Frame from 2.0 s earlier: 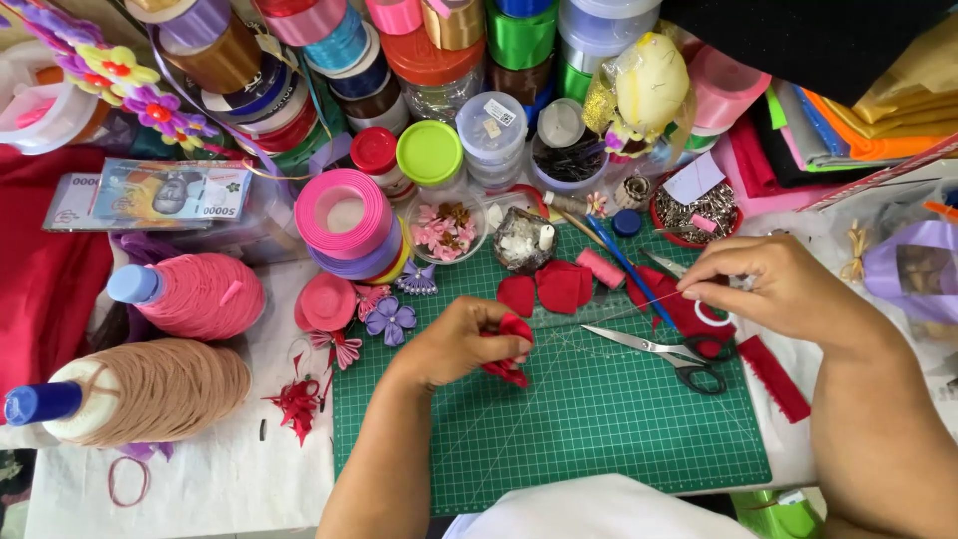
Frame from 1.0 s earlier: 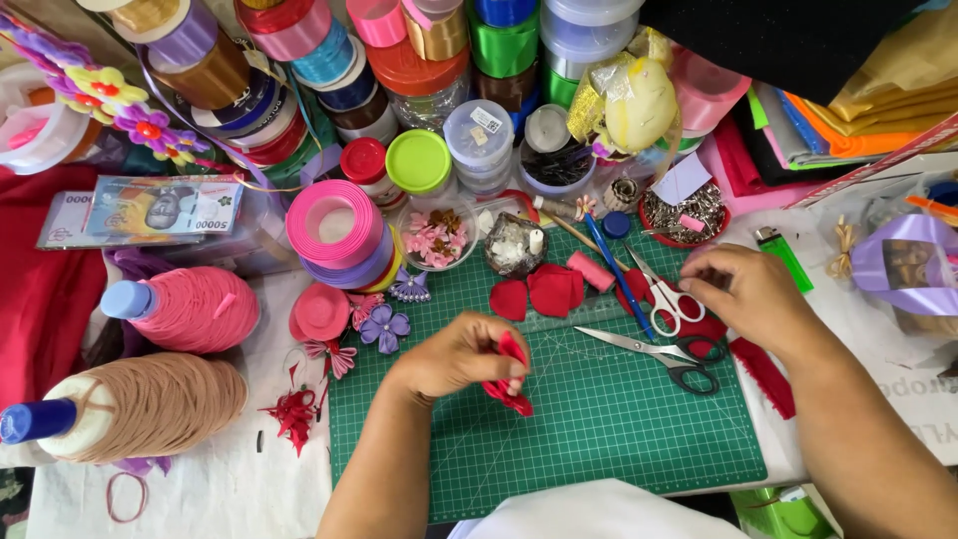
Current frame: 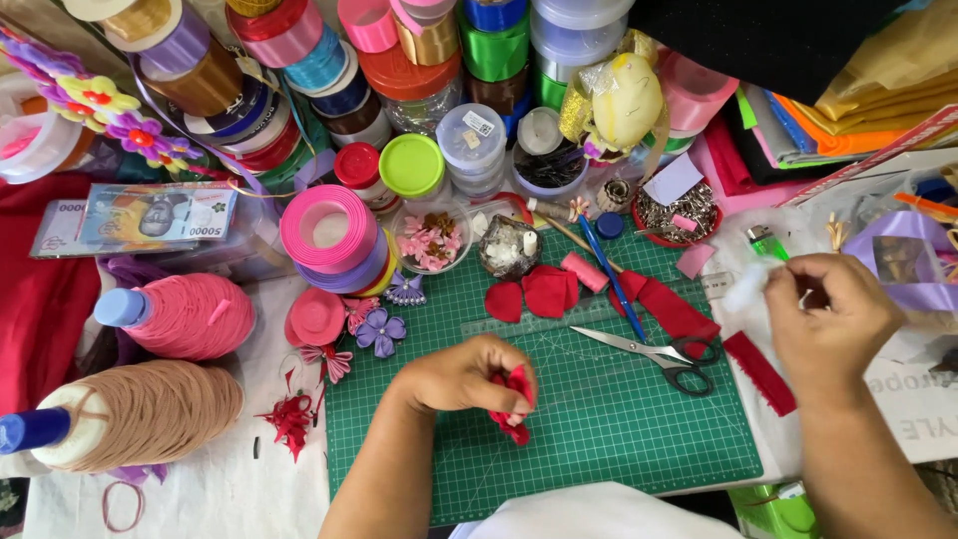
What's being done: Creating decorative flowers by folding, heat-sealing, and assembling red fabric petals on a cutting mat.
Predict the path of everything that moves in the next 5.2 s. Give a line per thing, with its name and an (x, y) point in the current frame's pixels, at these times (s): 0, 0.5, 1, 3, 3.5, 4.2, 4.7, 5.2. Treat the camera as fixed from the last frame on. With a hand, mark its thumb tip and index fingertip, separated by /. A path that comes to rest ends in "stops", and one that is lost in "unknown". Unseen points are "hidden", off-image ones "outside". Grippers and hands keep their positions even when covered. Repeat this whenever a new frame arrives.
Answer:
string of gathered red fabric petals: (513, 406) (500, 413) (501, 407) (517, 369) stops
red fabric petal: (504, 302) (504, 302) (504, 302) (504, 302) (506, 306) (524, 343) (519, 348) (515, 353)
small white-handled scissors: (745, 287) (754, 266) (731, 311) (715, 314) stops
left hand: (528, 409)/(526, 411) (514, 419)/(516, 420) (519, 402)/(519, 401) (499, 298)/(485, 294) (506, 311)/(499, 285) (521, 342)/(529, 325) (520, 347)/(527, 319) (510, 350)/(518, 322)
right hand: (785, 265)/(788, 274) (779, 254)/(783, 264) (771, 312)/(764, 311) (843, 233)/(830, 206) (565, 390)/(559, 392) (580, 375)/(570, 379) (547, 359)/(537, 363) (540, 364)/(533, 366)

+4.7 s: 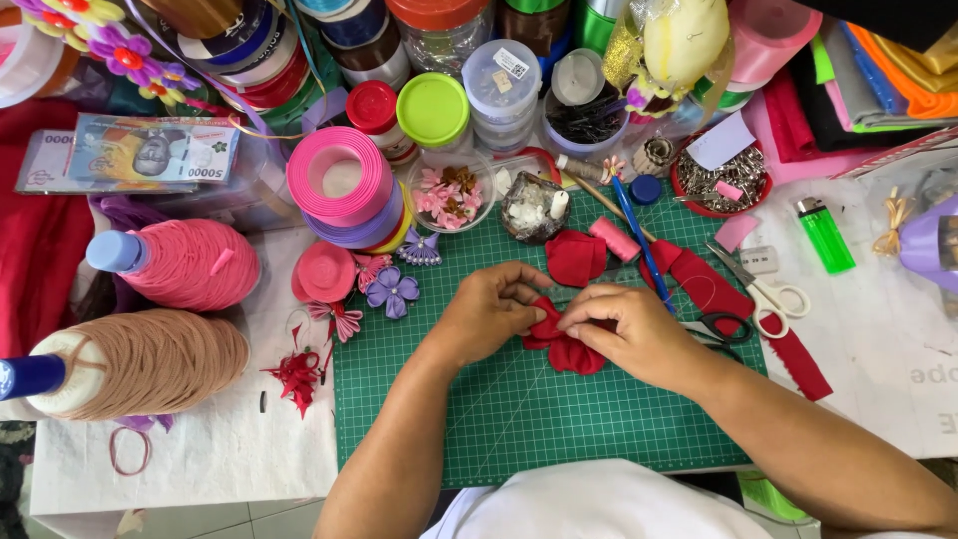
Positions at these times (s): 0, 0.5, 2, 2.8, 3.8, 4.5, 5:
left hand: (541, 317)/(549, 288) (529, 319)/(539, 290) (530, 311)/(536, 282) (530, 309)/(537, 280) (531, 308)/(537, 281) (551, 317)/(552, 312) (554, 309)/(551, 305)
right hand: (569, 331)/(558, 335) (561, 336)/(553, 337) (584, 335)/(575, 333) (584, 332)/(577, 331) (578, 333)/(576, 331) (578, 331)/(574, 328) (583, 322)/(579, 320)

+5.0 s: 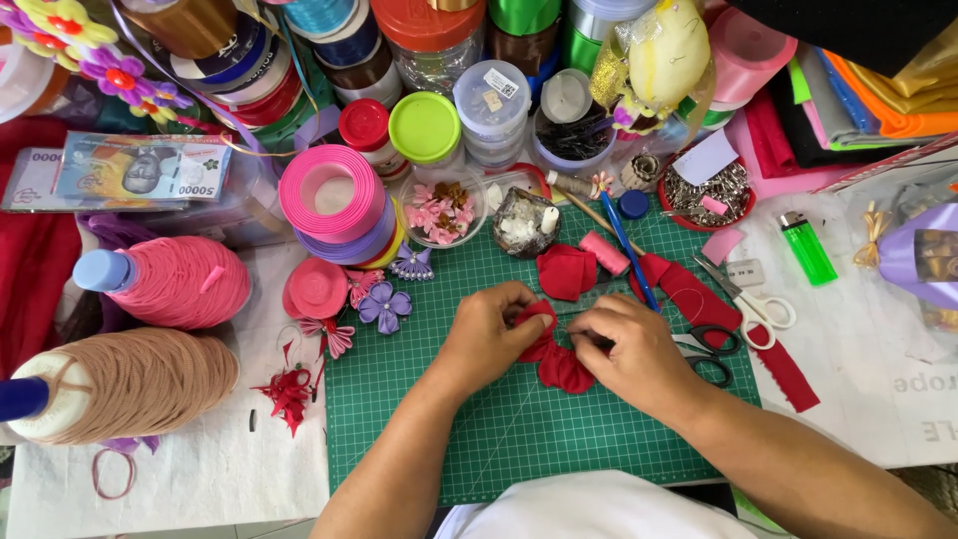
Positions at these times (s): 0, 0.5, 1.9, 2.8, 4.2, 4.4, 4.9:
red fabric petal: (537, 317) (542, 300) (550, 305) (554, 309) (547, 313) (546, 315) (542, 242)
sewing needle with thread: hidden (574, 312) (580, 312) (581, 308) (575, 316) (574, 318) (578, 253)
left hand: (544, 322)/(541, 318) (548, 293)/(538, 296) (558, 299)/(547, 304) (562, 303)/(554, 299) (563, 311)/(551, 289) (563, 313)/(551, 290) (568, 246)/(550, 207)
right hand: (573, 335)/(569, 333) (582, 334)/(568, 304) (587, 322)/(573, 304) (589, 316)/(575, 304) (582, 328)/(569, 321) (581, 328)/(569, 321) (587, 268)/(575, 256)

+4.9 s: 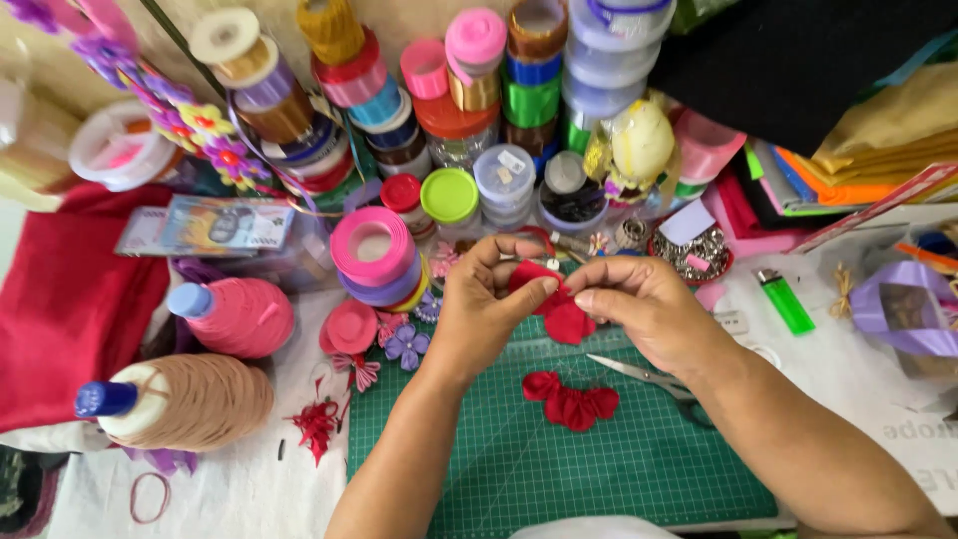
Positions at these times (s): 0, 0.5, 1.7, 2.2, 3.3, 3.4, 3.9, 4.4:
red fabric petal: (536, 281) (546, 247) (543, 237) (549, 237) (556, 242) (558, 241) (573, 234) (564, 244)
sewing needle with thread: (567, 290) (581, 262) (579, 246) (580, 241) stops
left hand: (557, 284)/(542, 252) (568, 249)/(541, 204) (552, 231)/(526, 194) (557, 232)/(531, 194) (555, 228)/(532, 192) (557, 230)/(533, 193) (563, 239)/(553, 200) (551, 228)/(527, 189)
right hand: (576, 303)/(565, 293) (586, 266)/(578, 251) (578, 245)/(564, 233) (580, 243)/(570, 231) (577, 246)/(564, 228) (578, 244)/(567, 227) (576, 239)/(561, 211) (574, 244)/(558, 222)

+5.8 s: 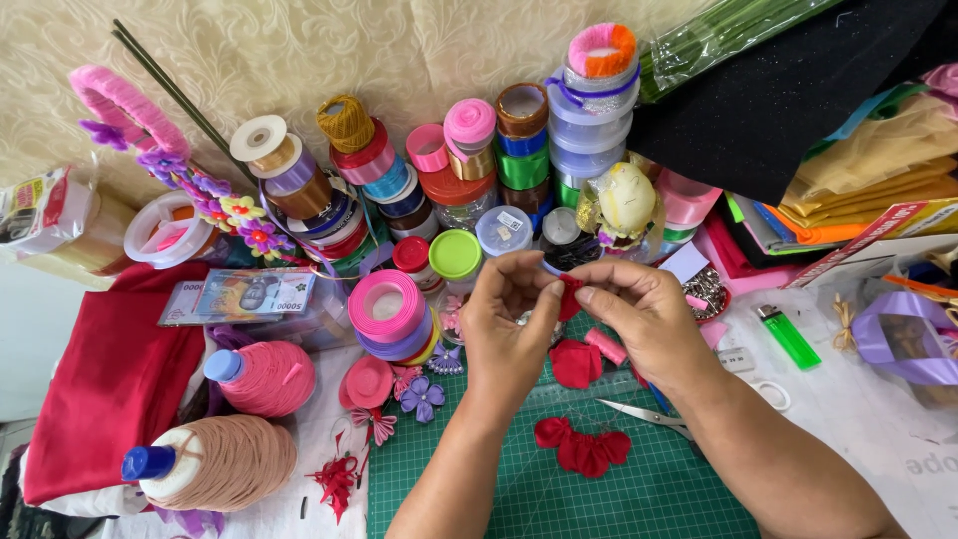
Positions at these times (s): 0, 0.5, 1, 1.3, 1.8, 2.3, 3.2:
red fabric petal: (569, 296) (564, 304) (568, 297) (570, 294) (571, 302) (569, 315) (580, 335)
left hand: (556, 287)/(540, 256) (550, 285)/(534, 255) (554, 288)/(538, 259) (557, 289)/(539, 260) (563, 291)/(540, 256) (563, 298)/(539, 252) (582, 323)/(567, 252)
right hand: (572, 295)/(558, 275) (572, 298)/(559, 280) (575, 293)/(565, 277) (575, 292)/(565, 275) (567, 290)/(561, 267) (568, 308)/(565, 286) (576, 308)/(571, 309)

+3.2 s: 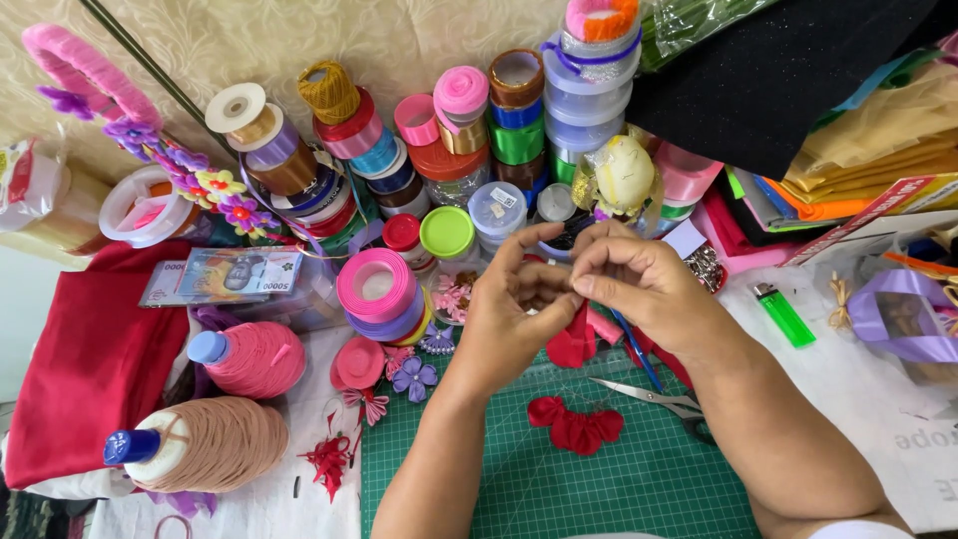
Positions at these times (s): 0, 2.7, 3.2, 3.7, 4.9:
string of gathered red fabric petals: (575, 427) (432, 286) (420, 286) (482, 313) (499, 288)
left hand: (579, 301)/(564, 227) (460, 296)/(465, 270) (445, 294)/(440, 262) (509, 314)/(506, 254) (528, 287)/(517, 228)

